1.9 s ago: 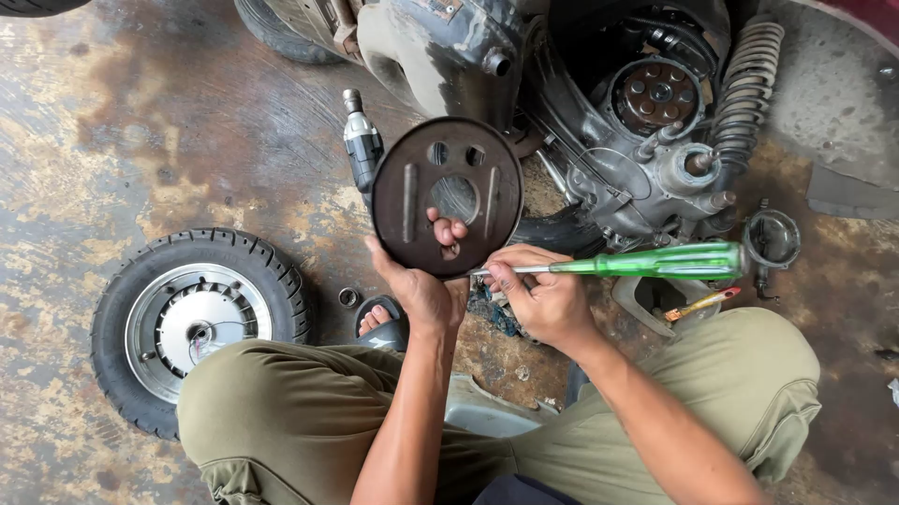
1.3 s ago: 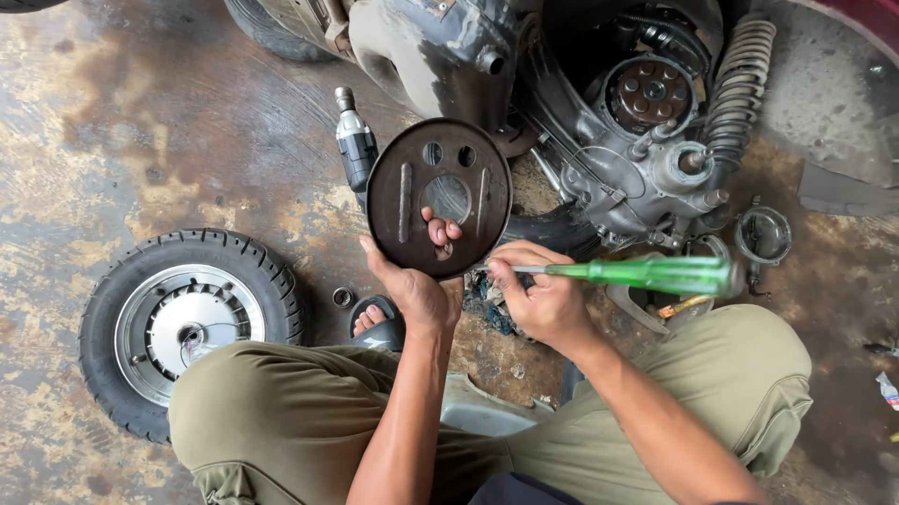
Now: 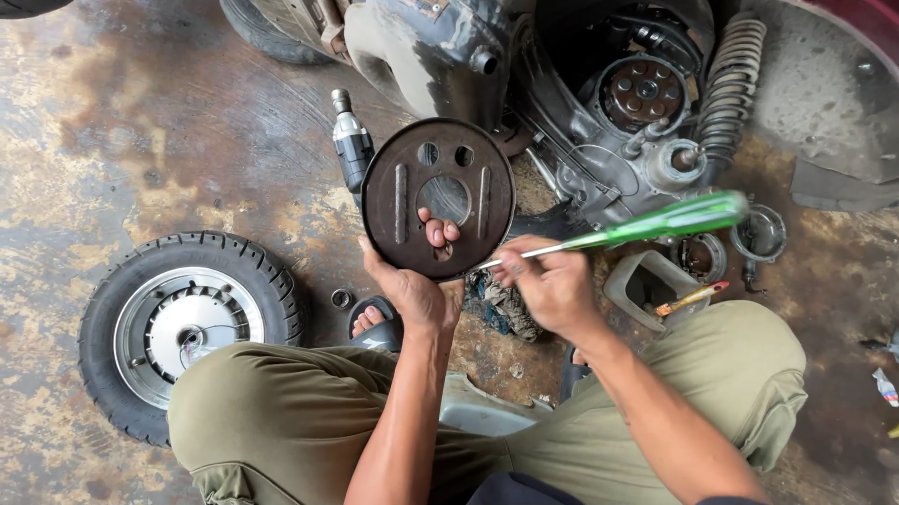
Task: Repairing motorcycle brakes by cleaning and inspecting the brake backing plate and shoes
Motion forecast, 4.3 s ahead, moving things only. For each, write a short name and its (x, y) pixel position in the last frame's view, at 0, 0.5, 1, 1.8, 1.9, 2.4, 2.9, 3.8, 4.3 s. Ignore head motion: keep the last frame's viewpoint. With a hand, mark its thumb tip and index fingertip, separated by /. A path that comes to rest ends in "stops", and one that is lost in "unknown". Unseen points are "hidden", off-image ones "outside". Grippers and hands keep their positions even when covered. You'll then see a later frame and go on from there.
round dark brown brake backing plate: (437, 199) (435, 200) (438, 202) (435, 208) (433, 204) (433, 208) (437, 210) (424, 212) (428, 207)
green-handled screwdriver: (621, 234) (629, 235) (635, 233) (615, 268) (625, 239) (625, 248) (622, 251) (597, 313) (594, 321)
left hand: (356, 240)/(424, 211) (353, 241)/(422, 212) (354, 243)/(426, 215) (351, 250)/(425, 219) (352, 246)/(424, 216) (351, 252)/(425, 221) (355, 253)/(429, 223) (360, 267)/(425, 226) (362, 262)/(430, 223)
right hand: (503, 256)/(497, 266) (508, 250)/(503, 260) (512, 244)/(505, 255) (491, 265)/(485, 279) (510, 248)/(504, 260) (508, 250)/(499, 263) (504, 257)/(496, 271) (484, 266)/(479, 269) (482, 271)/(476, 278)

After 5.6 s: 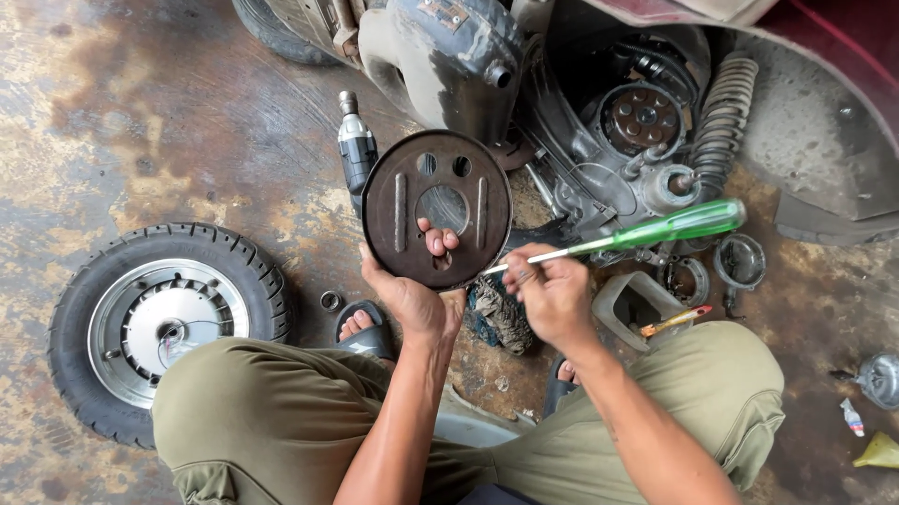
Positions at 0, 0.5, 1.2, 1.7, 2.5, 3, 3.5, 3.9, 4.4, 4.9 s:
green-handled screwdriver: (621, 241) (619, 246) (624, 247) (635, 279) (625, 250) (615, 258) (603, 268) (648, 248) (645, 227) (624, 240)
left hand: (356, 245)/(424, 221) (357, 245)/(425, 221) (357, 243)/(425, 223) (353, 251)/(422, 228) (354, 249)/(427, 226) (352, 245)/(420, 224) (353, 248)/(423, 223) (358, 245)/(424, 203) (349, 236)/(410, 212) (331, 237)/(415, 223)
right hand: (513, 257)/(506, 266) (510, 262)/(502, 272) (510, 261)/(504, 270) (516, 263)/(507, 272) (512, 262)/(503, 274) (504, 271)/(495, 280) (489, 280)/(484, 288) (524, 258)/(516, 269) (525, 251)/(519, 265) (506, 261)/(502, 274)

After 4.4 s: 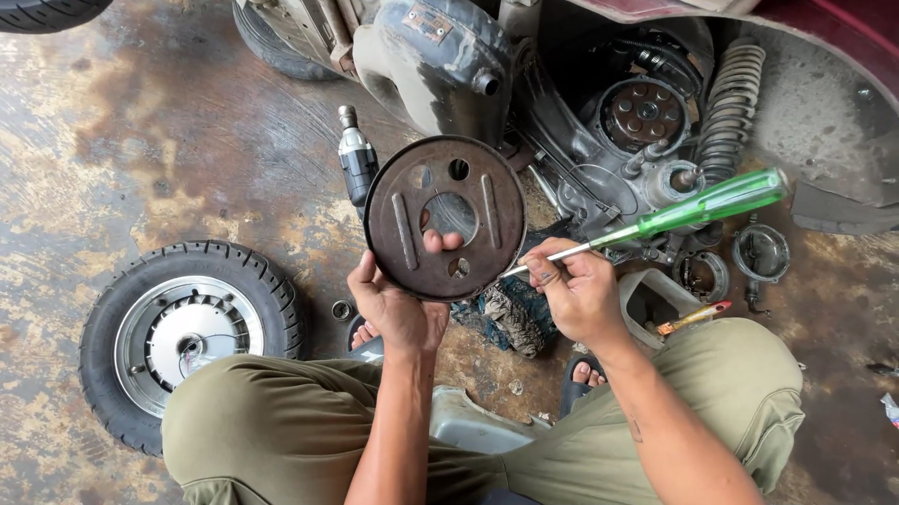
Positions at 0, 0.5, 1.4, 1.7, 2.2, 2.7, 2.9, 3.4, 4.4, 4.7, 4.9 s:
round dark brown brake backing plate: (445, 217) (437, 223) (438, 226) (434, 228) (435, 226) (436, 223) (436, 225) (438, 227) (429, 223) (416, 226) (370, 216)
green-handled screwdriver: (649, 226) (628, 240) (625, 247) (615, 260) (614, 263) (622, 259) (631, 251) (631, 247) (619, 306) (649, 278) (660, 258)
left hand: (352, 249)/(410, 222) (334, 251)/(415, 233) (344, 262)/(414, 213) (344, 264)/(409, 211) (345, 263)/(412, 215) (343, 262)/(413, 213) (343, 263)/(411, 213) (343, 264)/(417, 225) (337, 272)/(411, 235) (329, 278)/(402, 232) (318, 278)/(376, 232)
right hand: (528, 255)/(523, 269) (510, 266)/(506, 278) (506, 269)/(499, 281) (492, 279)/(489, 288) (493, 278)/(489, 286) (502, 274)/(496, 283) (512, 267)/(504, 276) (513, 265)/(506, 273) (504, 273)/(500, 278) (524, 258)/(513, 262) (537, 251)/(523, 257)

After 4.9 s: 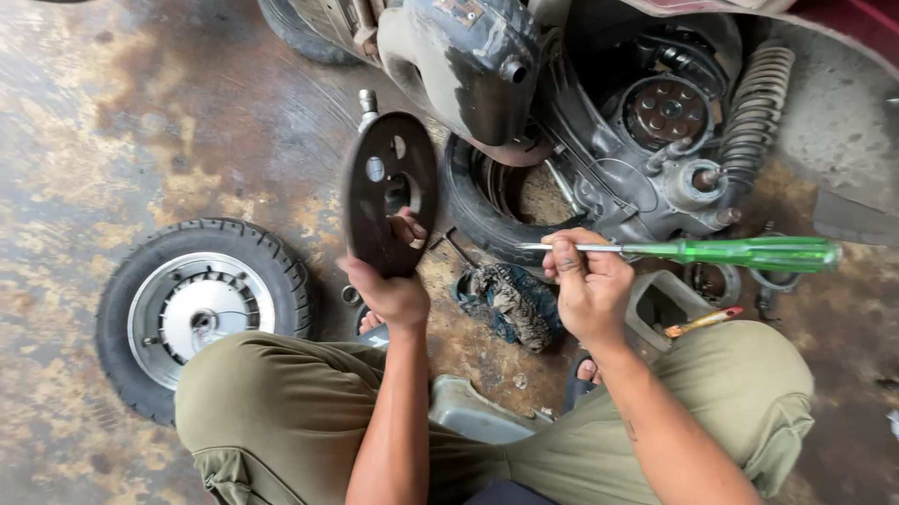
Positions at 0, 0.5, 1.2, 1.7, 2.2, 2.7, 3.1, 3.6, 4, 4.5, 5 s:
round dark brown brake backing plate: (392, 195) (391, 165) (414, 195) (426, 202) (429, 205) (428, 206) (425, 207) (435, 211) (422, 216) (413, 228) (420, 229)
green-handled screwdriver: (681, 251) (632, 264) (614, 304) (601, 307) (606, 302) (605, 290) (584, 321) (599, 314) (543, 358) (525, 352) (513, 353)
left hand: (338, 254)/(396, 212) (350, 214)/(392, 180) (331, 255)/(395, 233) (345, 262)/(425, 243) (347, 256)/(422, 241) (346, 257)/(416, 242) (341, 256)/(409, 241) (353, 257)/(420, 244) (348, 263)/(413, 245) (344, 261)/(405, 248) (355, 252)/(414, 247)
right hand: (556, 239)/(540, 245) (527, 234)/(517, 231) (494, 278)/(495, 274) (490, 273)/(488, 277) (499, 266)/(503, 273) (498, 259)/(501, 265) (484, 280)/(479, 282) (505, 264)/(500, 265) (488, 272)/(491, 279) (482, 268)/(483, 272) (479, 283)/(477, 275)

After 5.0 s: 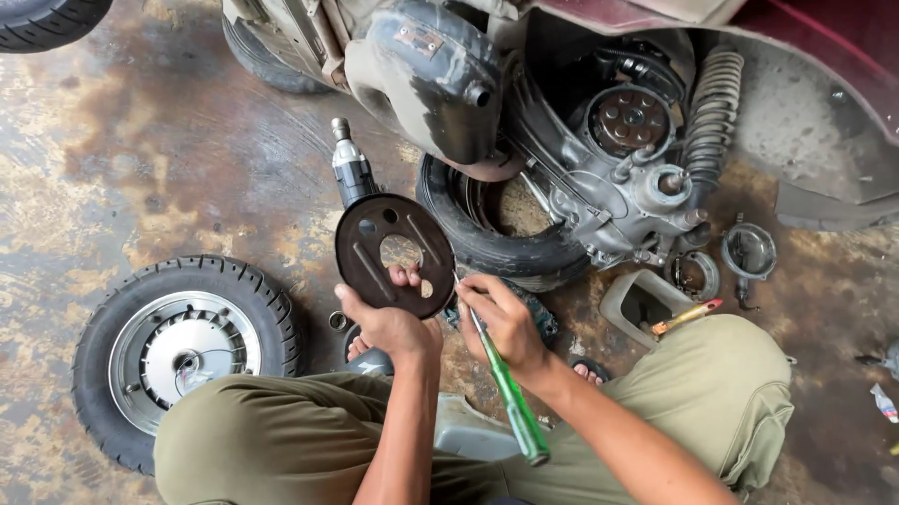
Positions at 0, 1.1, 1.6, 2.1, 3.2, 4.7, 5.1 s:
round dark brown brake backing plate: (395, 257) (427, 251) (427, 252) (437, 259) (436, 260) (432, 257) (436, 245)
green-handled screwdriver: (499, 369) (522, 355) (523, 342) (512, 330) (528, 320) (526, 311) (516, 311)
left hand: (332, 285)/(390, 275) (359, 281)/(409, 271) (366, 267)/(412, 265) (385, 259)/(419, 261) (384, 251)/(421, 256) (380, 255)/(406, 247) (388, 250)/(437, 245)
right hand: (458, 303)/(456, 295) (491, 294)/(490, 297) (487, 284)/(490, 289) (489, 293)/(486, 278) (495, 282)/(491, 283) (499, 284)/(493, 277) (490, 285)/(487, 282)

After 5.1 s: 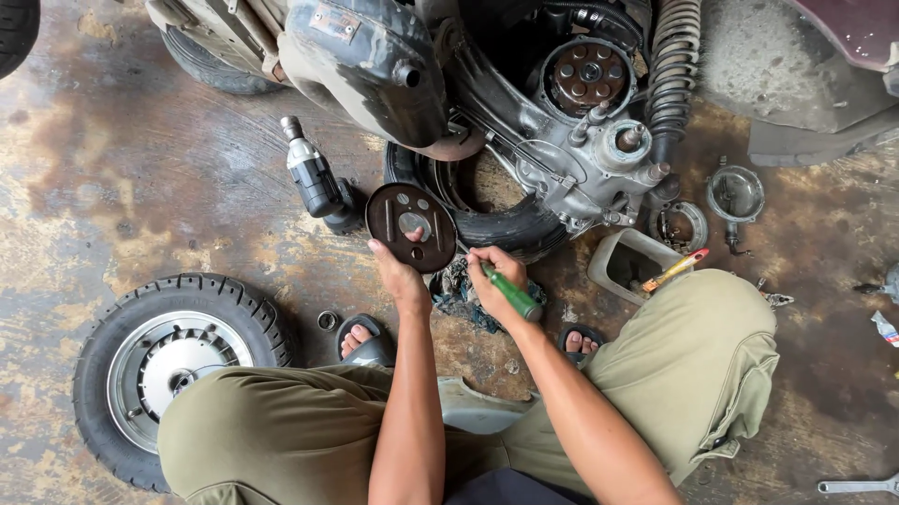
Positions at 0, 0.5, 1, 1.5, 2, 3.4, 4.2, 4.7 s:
green-handled screwdriver: (497, 281) (491, 289) (491, 296) (483, 305) (495, 302) (492, 285) (497, 283) (499, 258)
right hand: (469, 259)/(466, 257) (470, 261)/(468, 264) (466, 259)/(467, 261) (464, 269)/(465, 270) (470, 269)/(471, 272) (465, 256)/(466, 256) (468, 256)/(468, 256) (469, 240)/(467, 238)

